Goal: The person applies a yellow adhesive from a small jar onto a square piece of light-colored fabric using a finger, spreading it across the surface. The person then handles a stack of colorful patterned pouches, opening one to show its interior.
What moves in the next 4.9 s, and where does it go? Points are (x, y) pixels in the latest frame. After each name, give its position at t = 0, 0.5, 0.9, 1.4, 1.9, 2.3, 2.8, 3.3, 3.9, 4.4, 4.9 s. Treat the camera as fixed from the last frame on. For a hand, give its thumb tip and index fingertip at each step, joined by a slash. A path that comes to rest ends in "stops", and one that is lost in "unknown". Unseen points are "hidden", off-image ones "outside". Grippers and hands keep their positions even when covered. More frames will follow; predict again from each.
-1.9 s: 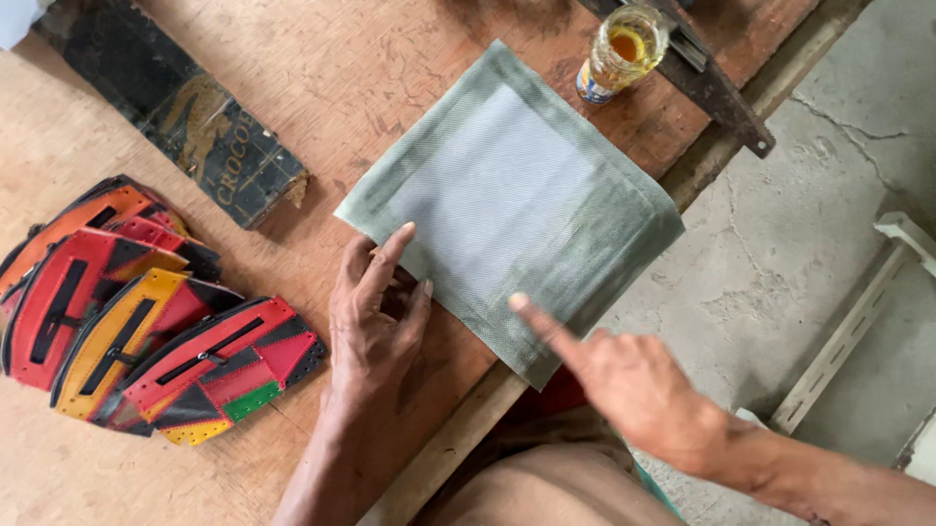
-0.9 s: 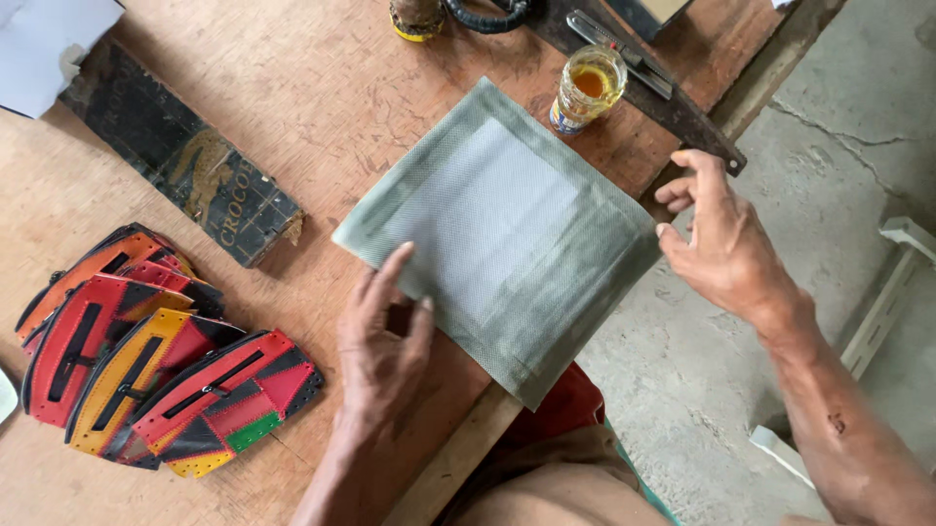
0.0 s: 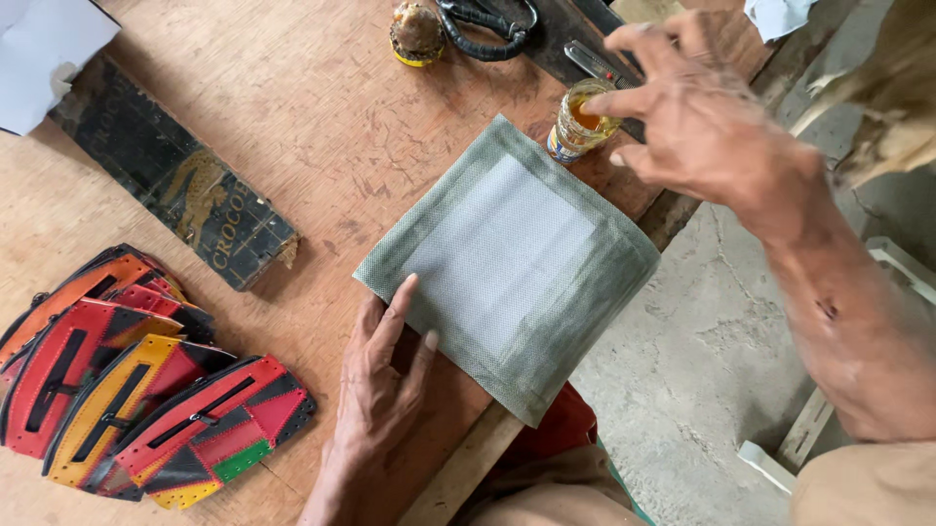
left hand: (432, 337)/(412, 275) (418, 334)/(404, 279) (418, 342)/(403, 287) (413, 344)/(389, 286) (417, 340)/(392, 281) (413, 338)/(389, 281) (415, 336)/(390, 277) (416, 337)/(392, 279) (430, 344)/(409, 282) (431, 343)/(407, 280) (420, 345)/(397, 284)
right hand: (606, 158)/(590, 114) (634, 178)/(627, 138) (656, 342)/(622, 229) (583, 398)/(544, 298) (587, 377)/(553, 273) (634, 347)/(589, 280) (582, 395)/(518, 339) (663, 287)/(602, 205) (604, 261)/(592, 195) (610, 155)/(583, 117) (670, 220)/(670, 160)

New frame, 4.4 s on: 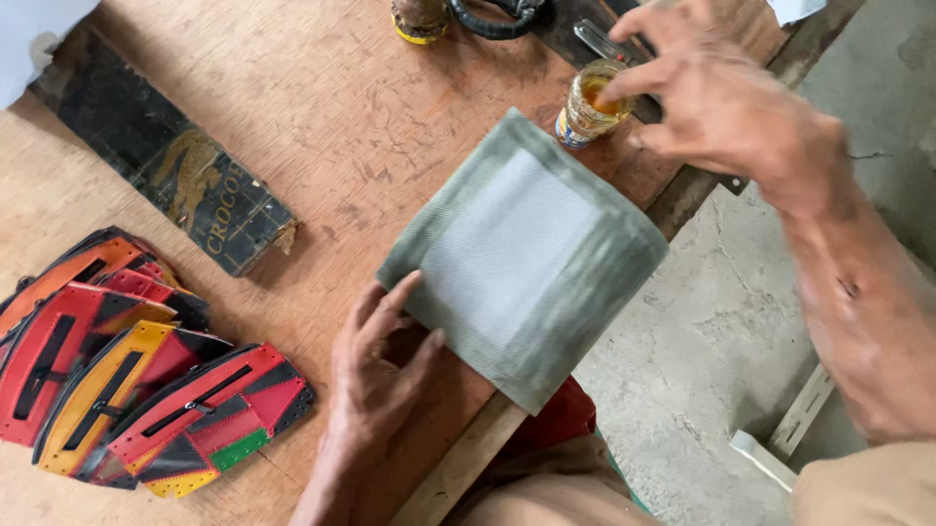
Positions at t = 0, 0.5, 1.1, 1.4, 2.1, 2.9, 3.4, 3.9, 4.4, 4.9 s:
light grey-green fabric piece: (524, 260) (520, 265) (519, 270) (522, 264) (517, 270) (538, 271) (542, 259) (542, 266) (533, 267) (532, 259)
left hand: (438, 338)/(414, 273) (427, 339)/(404, 276) (426, 358)/(406, 284) (420, 318)/(414, 279) (412, 326)/(406, 273) (425, 332)/(417, 268) (427, 314)/(416, 265) (417, 307)/(412, 264) (407, 311)/(405, 263) (409, 309)/(405, 265)
right hand: (627, 145)/(601, 104) (693, 215)/(700, 152) (594, 367)/(576, 252) (547, 438)/(507, 347) (609, 358)/(564, 276) (669, 297)/(627, 202) (673, 148)/(638, 99) (669, 153)/(647, 88) (663, 320)/(634, 198) (572, 397)/(535, 287)

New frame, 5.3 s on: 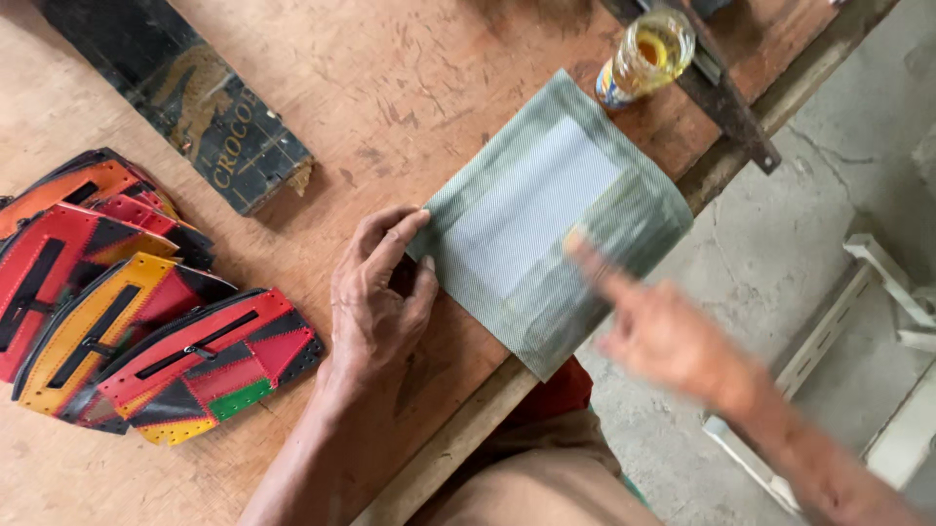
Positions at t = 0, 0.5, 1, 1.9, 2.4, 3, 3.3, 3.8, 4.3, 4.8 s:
left hand: (422, 262)/(422, 214) (420, 263)/(419, 215) (419, 264)/(418, 216) (438, 270)/(439, 220) (438, 271)/(439, 222) (434, 284)/(435, 231) (438, 282)/(434, 229) (433, 279)/(432, 233) (427, 276)/(439, 245) (428, 278)/(436, 245)
right hand: (586, 341)/(563, 224) (623, 314)/(573, 236) (653, 294)/(637, 192) (658, 110)/(638, 68) (679, 145)/(669, 58) (648, 286)/(632, 173) (576, 378)/(542, 265) (644, 296)/(636, 177) (580, 352)/(513, 273) (630, 307)/(563, 262)

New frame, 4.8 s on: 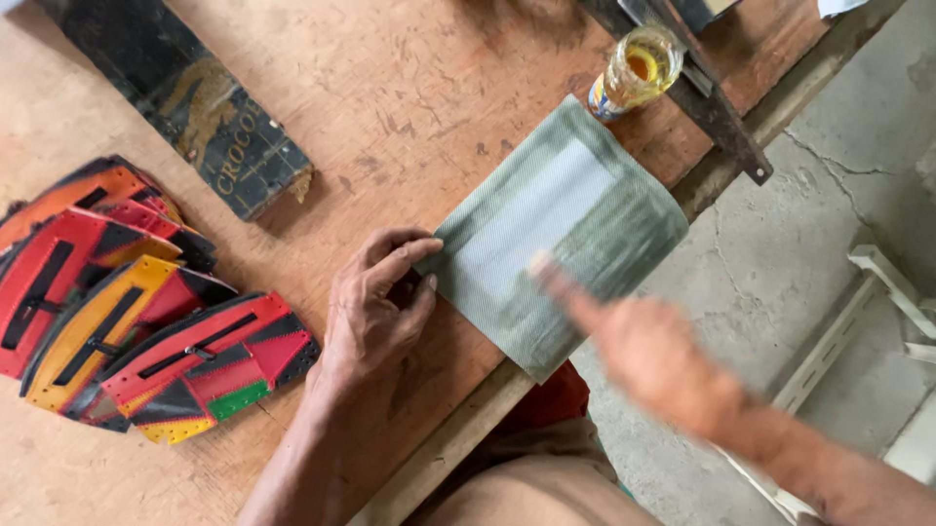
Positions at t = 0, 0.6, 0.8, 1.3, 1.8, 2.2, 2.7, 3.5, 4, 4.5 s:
light grey-green fabric piece: (556, 238) (560, 237) (562, 231) (567, 230) (558, 244) (558, 246) (554, 243) (555, 242) (558, 246) (574, 235)
left hand: (427, 282)/(435, 249) (432, 280)/(443, 245) (438, 281)/(449, 246) (434, 283)/(453, 245) (432, 289)/(446, 257) (435, 285)/(444, 255) (439, 284)/(445, 252) (435, 284)/(444, 256) (438, 285)/(447, 257) (461, 288)/(465, 256)
right hand: (625, 311)/(559, 267) (689, 236)/(681, 151) (705, 156)/(703, 67) (684, 86)/(658, 51) (822, 163)/(928, 58) (635, 289)/(625, 186) (579, 337)/(561, 213) (577, 361)/(497, 304) (700, 258)/(645, 170) (689, 197)/(685, 111)

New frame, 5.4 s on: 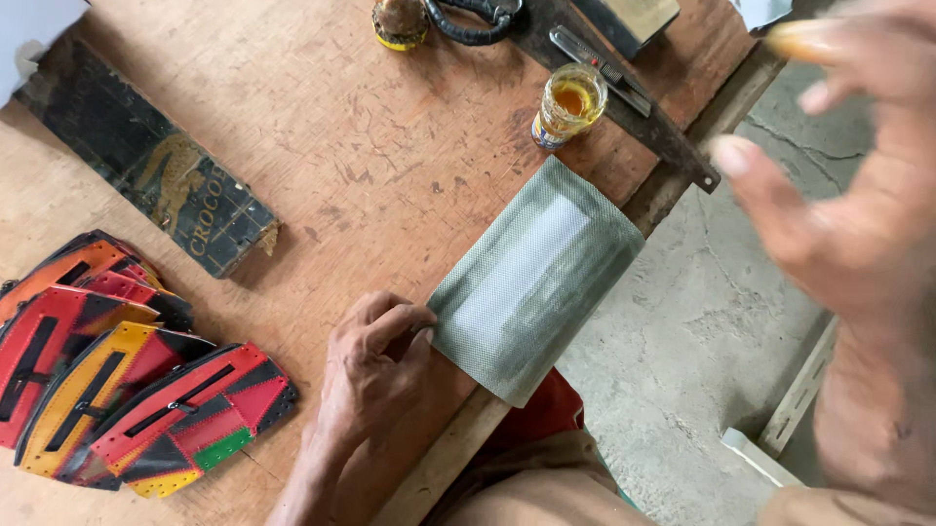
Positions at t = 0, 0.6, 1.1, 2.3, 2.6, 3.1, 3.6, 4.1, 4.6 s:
right hand: (702, 156)/(748, 65) (588, 358)/(553, 257) (573, 387)/(521, 307) (629, 314)/(566, 258) (632, 222)/(620, 156) (598, 150)/(576, 108) (723, 200)/(781, 121) (595, 349)/(569, 237) (544, 391)/(485, 301)

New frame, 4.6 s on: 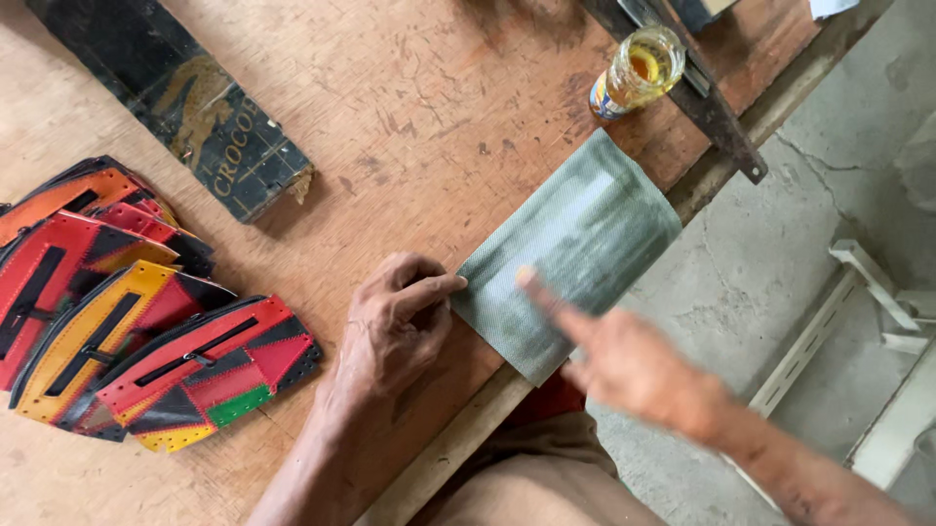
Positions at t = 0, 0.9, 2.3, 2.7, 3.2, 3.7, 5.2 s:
left hand: (440, 303)/(459, 284) (440, 303)/(460, 282) (448, 303)/(466, 284) (447, 305)/(465, 286) (442, 309)/(463, 288) (443, 303)/(461, 286) (440, 300)/(456, 257)
right hand: (565, 366)/(515, 269) (667, 264)/(626, 175) (650, 148)/(641, 88) (693, 160)/(699, 105) (640, 281)/(616, 195) (578, 283)/(595, 192) (567, 323)/(514, 271)

